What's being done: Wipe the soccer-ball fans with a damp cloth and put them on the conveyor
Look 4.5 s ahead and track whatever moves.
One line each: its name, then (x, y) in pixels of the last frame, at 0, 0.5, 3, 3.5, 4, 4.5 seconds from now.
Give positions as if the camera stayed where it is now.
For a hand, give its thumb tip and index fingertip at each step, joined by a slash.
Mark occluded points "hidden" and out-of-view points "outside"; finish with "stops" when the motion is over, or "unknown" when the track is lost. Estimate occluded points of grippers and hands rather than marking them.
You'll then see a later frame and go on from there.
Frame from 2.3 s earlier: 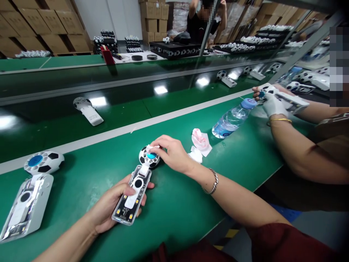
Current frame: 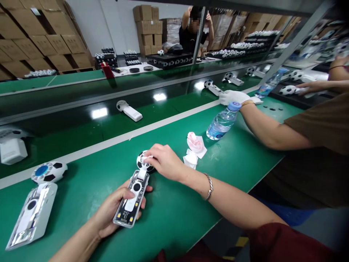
soccer-ball handheld fan: (135, 191) (137, 193) (103, 167) stops
soccer-ball handheld fan: (130, 111) (130, 111) (162, 136) (163, 132) (151, 136) (151, 150)
small pink-stained wiping cloth: (147, 158) (147, 156) hidden (193, 150) (189, 141) (165, 126)
left hand: (136, 193)/(140, 174) (138, 193)/(140, 174) (139, 159)/(132, 143) (173, 135)/(165, 128) (154, 133)/(154, 131) (155, 146)/(157, 144)
right hand: (145, 155)/(144, 156) (146, 155)/(145, 156) (173, 146)/(177, 134) (194, 139)/(192, 140) (191, 142)/(189, 139) (168, 129)/(164, 126)

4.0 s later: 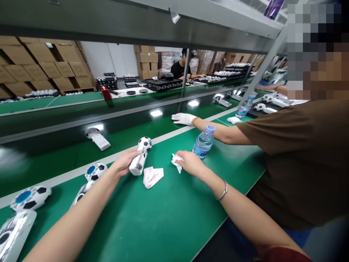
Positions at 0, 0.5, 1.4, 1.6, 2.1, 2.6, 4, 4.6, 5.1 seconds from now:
soccer-ball handheld fan: (140, 156) (139, 171) (140, 171) (140, 171) (142, 172) (142, 173) (141, 172) (142, 172) (142, 153)
small pink-stained wiping cloth: (177, 160) (153, 147) (164, 147) (168, 150) (157, 150) (150, 153) (151, 148) (151, 143) hidden
left hand: (143, 153)/(144, 151) (143, 167)/(146, 164) (144, 167)/(146, 165) (144, 167)/(147, 166) (146, 168)/(149, 165) (147, 168)/(150, 165) (146, 168)/(149, 167) (146, 168)/(148, 166) (145, 148)/(146, 147)
right hand: (178, 161)/(177, 158) (156, 149)/(152, 147) (168, 149)/(162, 148) (169, 151)/(170, 156) (157, 151)/(160, 150) (149, 151)/(157, 153) (153, 150)/(150, 150) (155, 144)/(152, 144) unknown

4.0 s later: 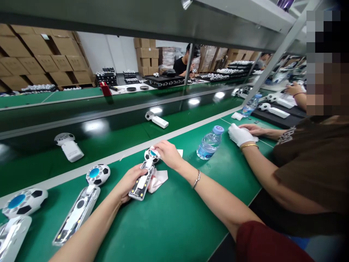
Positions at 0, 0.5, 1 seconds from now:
soccer-ball handheld fan: (144, 175) (145, 175) (144, 154)
left hand: (149, 171)/(152, 169) (149, 171)/(151, 168) (148, 150)/(148, 148)
right hand: (156, 151)/(152, 152) (158, 145)/(155, 144) unknown

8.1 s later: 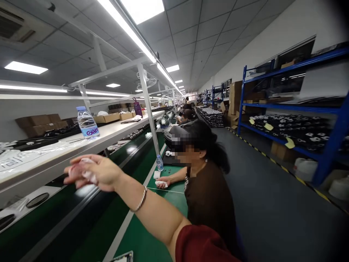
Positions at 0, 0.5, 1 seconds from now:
small pink-stained wiping cloth: (86, 172) outside outside
right hand: (78, 168)/(72, 166) outside outside

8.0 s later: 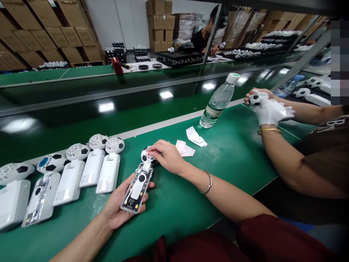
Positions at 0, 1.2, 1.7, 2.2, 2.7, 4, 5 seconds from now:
soccer-ball handheld fan: (139, 183) (145, 161) (129, 116) stops
soccer-ball handheld fan: (110, 167) (110, 167) (110, 167) (113, 161) (137, 181) (137, 161) (122, 123)
soccer-ball handheld fan: (94, 162) (94, 162) (94, 162) (94, 162) (94, 162) (94, 162) (107, 167)
small pink-stained wiping cloth: (149, 153) (166, 139) (166, 143) (164, 142) (159, 146) (160, 144) (165, 141)
left hand: (137, 179)/(146, 174) (144, 152)/(152, 154) (136, 137)/(125, 116) (122, 166)/(114, 145) (143, 170)/(147, 164) (141, 149)/(145, 146) (113, 157)/(110, 146)
right hand: (151, 151)/(149, 152) (163, 135)/(162, 135) (163, 140)/(165, 139) (162, 140)/(163, 138) (158, 144)/(155, 142) (159, 142)/(158, 142) (165, 136)/(164, 135)

